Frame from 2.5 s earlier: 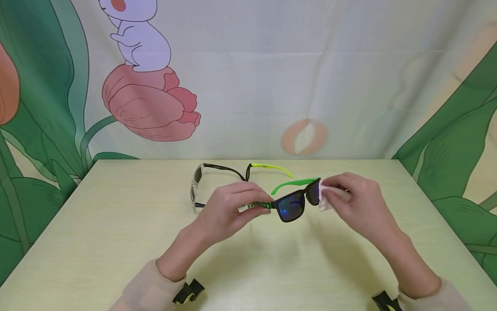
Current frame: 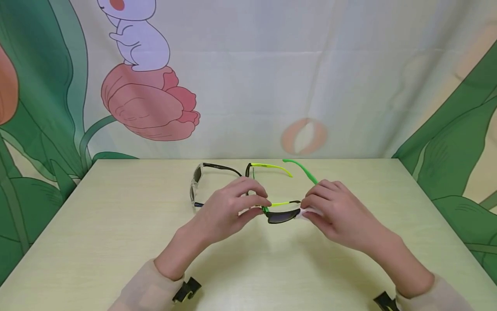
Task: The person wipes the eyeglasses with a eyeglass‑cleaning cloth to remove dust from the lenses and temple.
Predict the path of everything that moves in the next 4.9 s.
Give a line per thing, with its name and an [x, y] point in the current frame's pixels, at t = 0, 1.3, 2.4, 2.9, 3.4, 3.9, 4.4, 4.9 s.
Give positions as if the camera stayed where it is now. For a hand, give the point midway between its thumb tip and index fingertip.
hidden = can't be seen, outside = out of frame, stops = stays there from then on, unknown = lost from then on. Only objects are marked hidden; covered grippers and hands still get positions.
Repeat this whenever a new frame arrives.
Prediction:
black sunglasses with green temples: [292, 213] [289, 208] [289, 201] [294, 202] [298, 208] [301, 209] [304, 213] [305, 215]
white eyeglass-cleaning cloth: [306, 213] [300, 210] [297, 204] [289, 204] [279, 208] [281, 212] [282, 213] [282, 219]
left hand: [259, 204] [258, 196] [255, 199] [258, 203] [263, 206] [266, 206] stops
right hand: [291, 207] [292, 205] [286, 204] [282, 199] [273, 202] [269, 205] stops

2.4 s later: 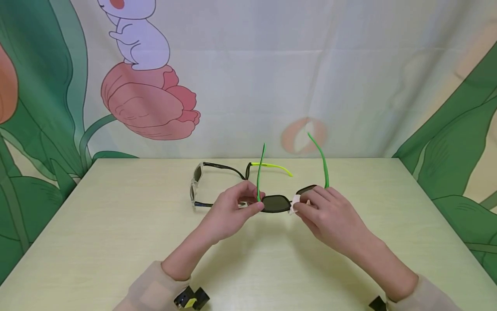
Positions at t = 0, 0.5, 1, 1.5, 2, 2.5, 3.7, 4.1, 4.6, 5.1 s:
black sunglasses with green temples: [289, 200] [294, 201] [299, 207] [301, 208] [304, 213] [305, 215] [303, 212] [300, 210] [301, 211] [293, 206]
white eyeglass-cleaning cloth: [297, 204] [289, 204] [279, 207] [281, 212] [282, 213] [282, 218] [282, 212] [279, 213] [282, 215] [286, 200]
left hand: [255, 198] [258, 202] [264, 205] [266, 206] [268, 208] [269, 208] [268, 207] [266, 205] [267, 206] [262, 203]
right hand: [286, 203] [282, 198] [273, 201] [269, 205] [272, 203] [269, 205] [272, 199] [270, 204] [268, 201] [278, 191]

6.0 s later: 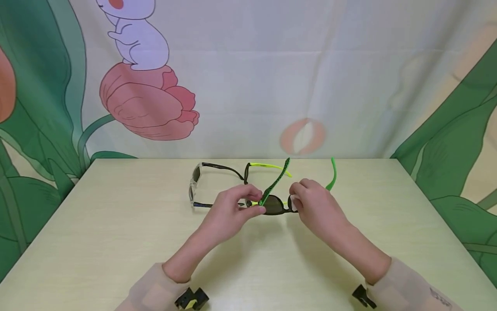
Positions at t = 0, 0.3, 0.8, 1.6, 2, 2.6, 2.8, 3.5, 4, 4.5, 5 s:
white eyeglass-cleaning cloth: [294, 203] [298, 201] [293, 203] [300, 202] [295, 202] [299, 203] [299, 199] [323, 175] [318, 178] [314, 181] [315, 187]
left hand: [258, 200] [256, 200] [257, 199] [258, 200] [259, 199] [256, 199] [254, 198] [249, 194] stops
right hand: [285, 194] [290, 193] [283, 194] [291, 192] [285, 192] [294, 193] [293, 189] [312, 168] [307, 170] [303, 172] [302, 176]

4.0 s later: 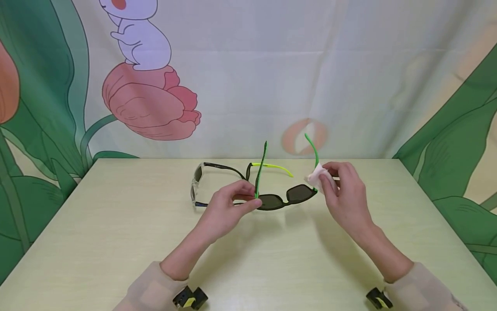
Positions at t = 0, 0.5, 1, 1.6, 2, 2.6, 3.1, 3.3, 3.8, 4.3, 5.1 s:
black sunglasses with green temples: [285, 198] [287, 199] [285, 201] [282, 199] [279, 198] [269, 186] [264, 180] [262, 179] [258, 176] [252, 175] [253, 184]
white eyeglass-cleaning cloth: [320, 178] [316, 182] [317, 187] [319, 193] [316, 192] [306, 191] [299, 191] [297, 192] [289, 195] [295, 199] [280, 208]
left hand: [253, 194] [254, 195] [253, 193] [250, 184] [256, 192] [254, 181] [251, 172] [250, 171] [245, 165] [242, 164] [246, 171]
right hand: [309, 170] [305, 172] [304, 177] [304, 179] [302, 179] [295, 179] [291, 179] [288, 181] [282, 185] [288, 186] [276, 198]

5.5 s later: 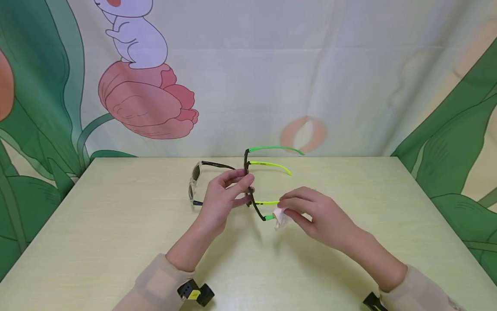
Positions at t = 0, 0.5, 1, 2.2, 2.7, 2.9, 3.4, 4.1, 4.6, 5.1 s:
white eyeglass-cleaning cloth: [280, 217] [278, 219] [274, 218] [278, 224] [290, 220] [287, 222] [277, 225] [268, 228] [275, 227] [288, 223]
left hand: [245, 173] [244, 172] [245, 175] [246, 180] [241, 179] [241, 179] [243, 180] [248, 182] [246, 180] [241, 180]
right hand: [274, 205] [270, 210] [268, 210] [273, 215] [283, 211] [280, 212] [271, 216] [261, 221] [270, 219] [282, 214]

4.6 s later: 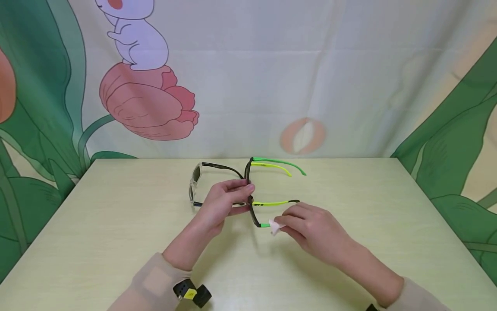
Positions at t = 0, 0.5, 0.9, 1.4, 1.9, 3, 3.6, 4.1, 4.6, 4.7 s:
black sunglasses with green temples: [253, 194] [248, 193] [243, 192] [242, 195] [248, 201] [262, 212] [269, 220] [268, 219] [263, 212] [261, 212]
white eyeglass-cleaning cloth: [275, 227] [288, 224] [296, 218] [308, 208] [314, 188] [300, 185] [283, 185] [286, 185] [301, 185] [304, 185]
left hand: [247, 181] [241, 181] [238, 181] [236, 183] [241, 187] [255, 198] [262, 205] [261, 203] [255, 199] [254, 198]
right hand: [270, 219] [282, 215] [289, 210] [299, 201] [302, 185] [290, 185] [277, 183] [281, 184] [294, 184] [296, 184]

